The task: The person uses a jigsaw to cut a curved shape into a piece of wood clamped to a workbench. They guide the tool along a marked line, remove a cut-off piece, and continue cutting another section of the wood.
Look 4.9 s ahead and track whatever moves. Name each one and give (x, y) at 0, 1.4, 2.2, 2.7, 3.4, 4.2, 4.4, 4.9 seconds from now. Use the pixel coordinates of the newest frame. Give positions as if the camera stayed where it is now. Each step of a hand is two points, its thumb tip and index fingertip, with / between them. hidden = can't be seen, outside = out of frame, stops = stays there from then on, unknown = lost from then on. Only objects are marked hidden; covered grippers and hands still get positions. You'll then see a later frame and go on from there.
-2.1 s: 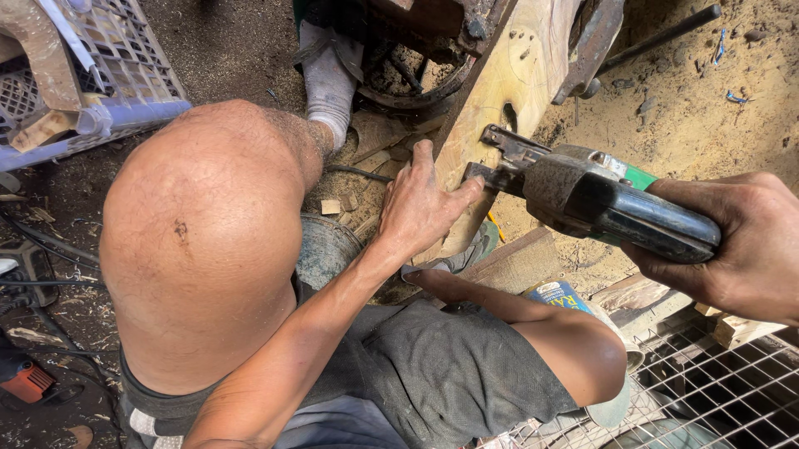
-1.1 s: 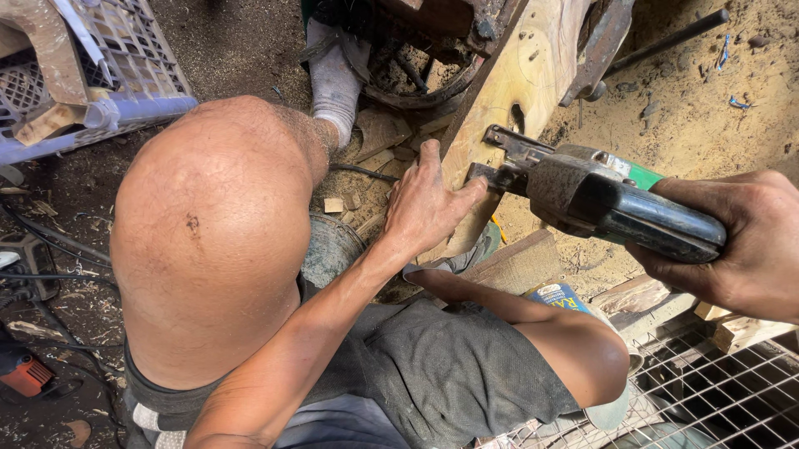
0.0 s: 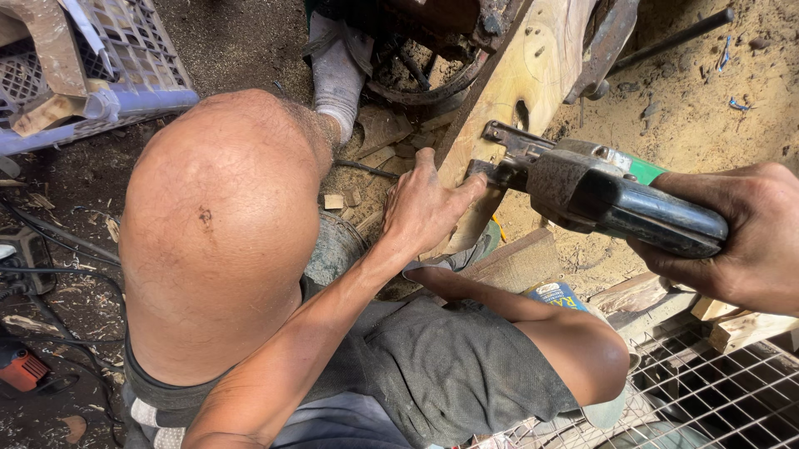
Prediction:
green and black jigsaw: (604, 195) (600, 189) (600, 187) (600, 184) (598, 177) (603, 165) stops
left hand: (482, 181)/(435, 168) (479, 179)/(438, 174) (476, 180)/(439, 170) (477, 183)/(436, 167) (477, 183)/(433, 162) (467, 217)/(434, 153) (470, 219)/(434, 153) (477, 221)/(431, 166)
right hand: (633, 257)/(635, 233) (630, 247)/(634, 219) (633, 243)/(631, 213) (642, 244)/(640, 213) (649, 233)/(639, 203) (659, 228)/(639, 187) (658, 225)/(638, 189) (663, 226)/(641, 176)

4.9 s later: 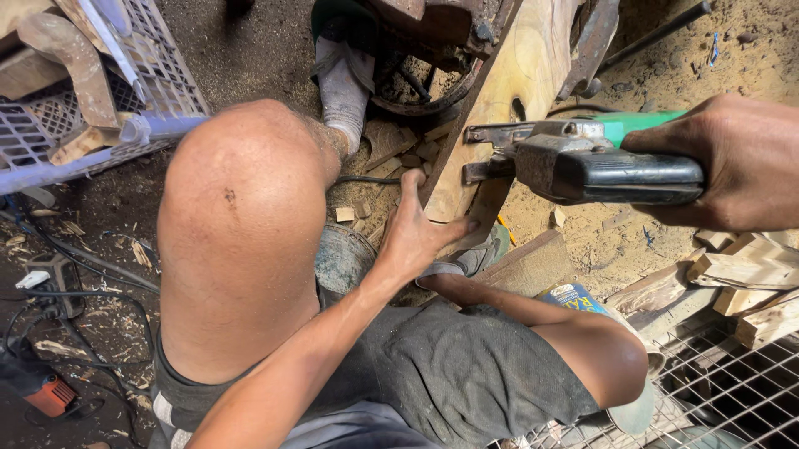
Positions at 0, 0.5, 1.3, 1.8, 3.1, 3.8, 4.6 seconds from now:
green and black jigsaw: (584, 162) (625, 224) (701, 344) (744, 406) (721, 372) (711, 361) (702, 356)
notched wood offcut: (482, 212) (438, 262) (457, 235) (437, 251) (432, 248) stops
left hand: (475, 223)/(429, 176) (450, 266)/(428, 252) (448, 252)/(436, 227) (417, 265)/(413, 241) (403, 272)/(406, 245) stops
right hand: (654, 213)/(627, 168) (663, 288)/(657, 251) (664, 318)/(665, 314) (702, 354)/(702, 352) (674, 318)/(671, 317) (661, 310)/(660, 309) (657, 306)/(651, 311)

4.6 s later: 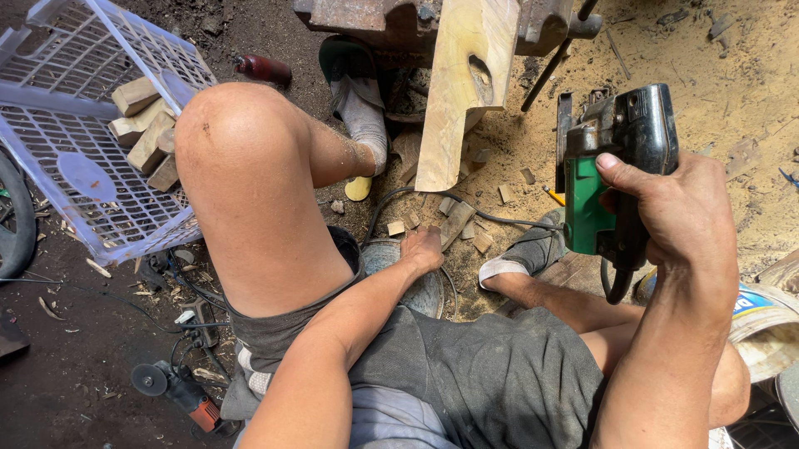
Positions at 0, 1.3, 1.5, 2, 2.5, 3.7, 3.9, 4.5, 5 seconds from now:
green and black jigsaw: (618, 175) (711, 148) (746, 162) (713, 179) (616, 183) (501, 201) stops
notched wood offcut: (456, 224) (521, 210) (546, 184) (505, 158) (458, 133) (456, 144) (507, 153) (491, 117) (452, 95)
small wood block: hidden hidden hidden hidden hidden hidden hidden (453, 206) (511, 238)
left hand: (434, 258)/(431, 229) (486, 248)/(492, 227) (509, 277)/(531, 210) (499, 184)/(511, 167) (363, 105)/(470, 162) (344, 132)/(444, 126) (369, 95)/(466, 92) (440, 130)/(452, 98) (320, 23)/(403, 51)
right hand: (603, 163)/(615, 175) (753, 130)/(755, 134) outside outside/(786, 165) (615, 171)/(622, 166) (490, 207)/(441, 181) (418, 246)/(452, 157) (410, 236)/(460, 186) (470, 260)/(509, 220)

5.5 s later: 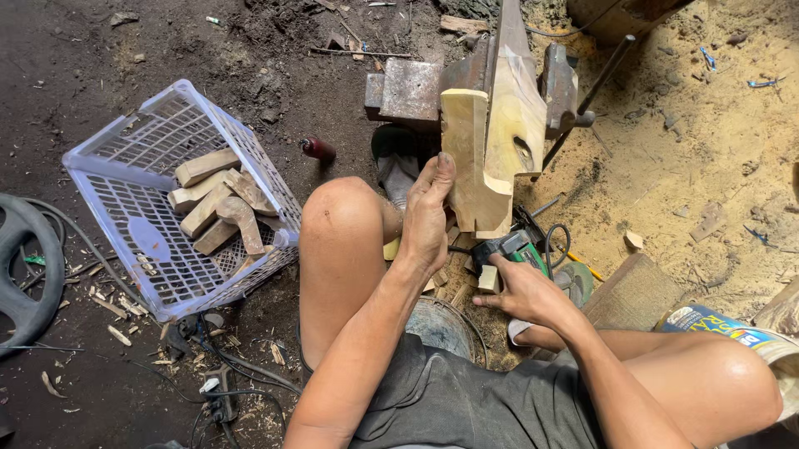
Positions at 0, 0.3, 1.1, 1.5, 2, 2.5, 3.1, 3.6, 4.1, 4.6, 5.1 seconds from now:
notched wood offcut: (474, 165) (478, 173) (481, 186) (261, 139) (221, 177) stops
left hand: (443, 158)/(468, 158) (434, 161)/(473, 150) (459, 175)/(509, 163) (186, 142)/(179, 124) (451, 167)/(443, 148) (500, 176)/(489, 183) (483, 173)/(491, 188) (482, 175)/(492, 188) (478, 176)/(491, 188) (480, 176)/(472, 182) (479, 179)/(489, 188)
right hand: (472, 304)/(491, 265) (465, 301)/(468, 246) (490, 293)/(486, 267) (483, 287)/(487, 263) (494, 292)/(503, 277) (491, 289)/(497, 275) (487, 287)/(493, 265) (487, 284)/(493, 265) (487, 285)/(494, 267) (491, 286)/(502, 270) (497, 292)/(509, 277)

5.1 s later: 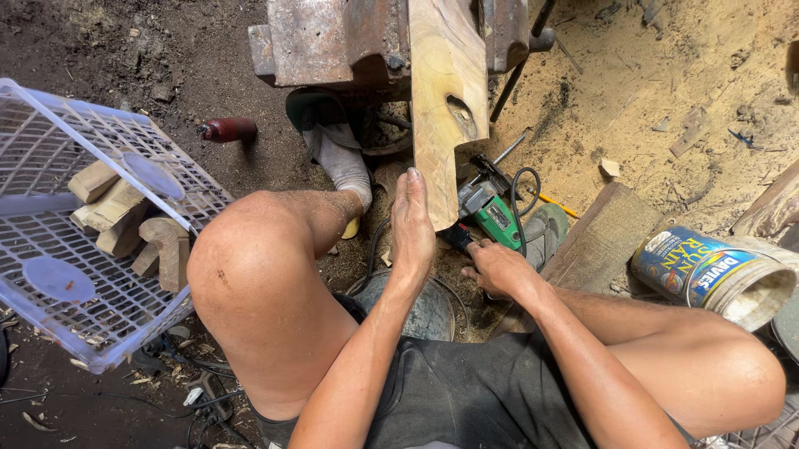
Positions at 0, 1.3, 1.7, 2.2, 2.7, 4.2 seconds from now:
green and black jigsaw: (487, 213) (499, 199) (516, 235) (511, 266) (526, 287) (496, 293)
left hand: (412, 174)/(430, 172) (398, 169)/(413, 167) (397, 173)/(426, 178) (401, 174)/(422, 174) (393, 177)/(418, 179) (406, 233)/(436, 256)
right hand: (465, 273)/(476, 251) (452, 216)/(474, 209) (509, 233)/(513, 224) (512, 275)/(514, 261) (527, 315)/(528, 304) (480, 335)/(493, 330)

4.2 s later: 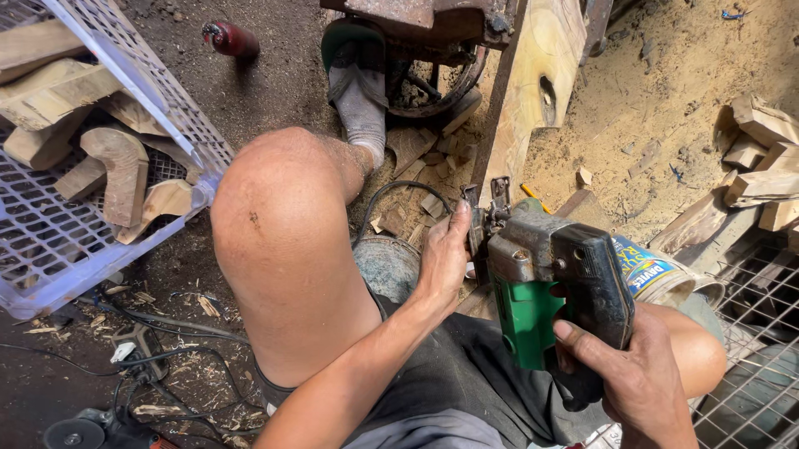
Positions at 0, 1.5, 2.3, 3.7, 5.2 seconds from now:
green and black jigsaw: (544, 284) (536, 276) (535, 276) (538, 264) (541, 266)
left hand: (460, 204)/(478, 235) (450, 203)/(468, 212) (484, 221)/(512, 220) (484, 221)/(506, 221) (489, 227)/(508, 223)
right hand: (562, 328)/(566, 324) (547, 319)/(552, 323) (543, 316)/(548, 318) (546, 311)/(550, 301) (547, 311)/(548, 302)

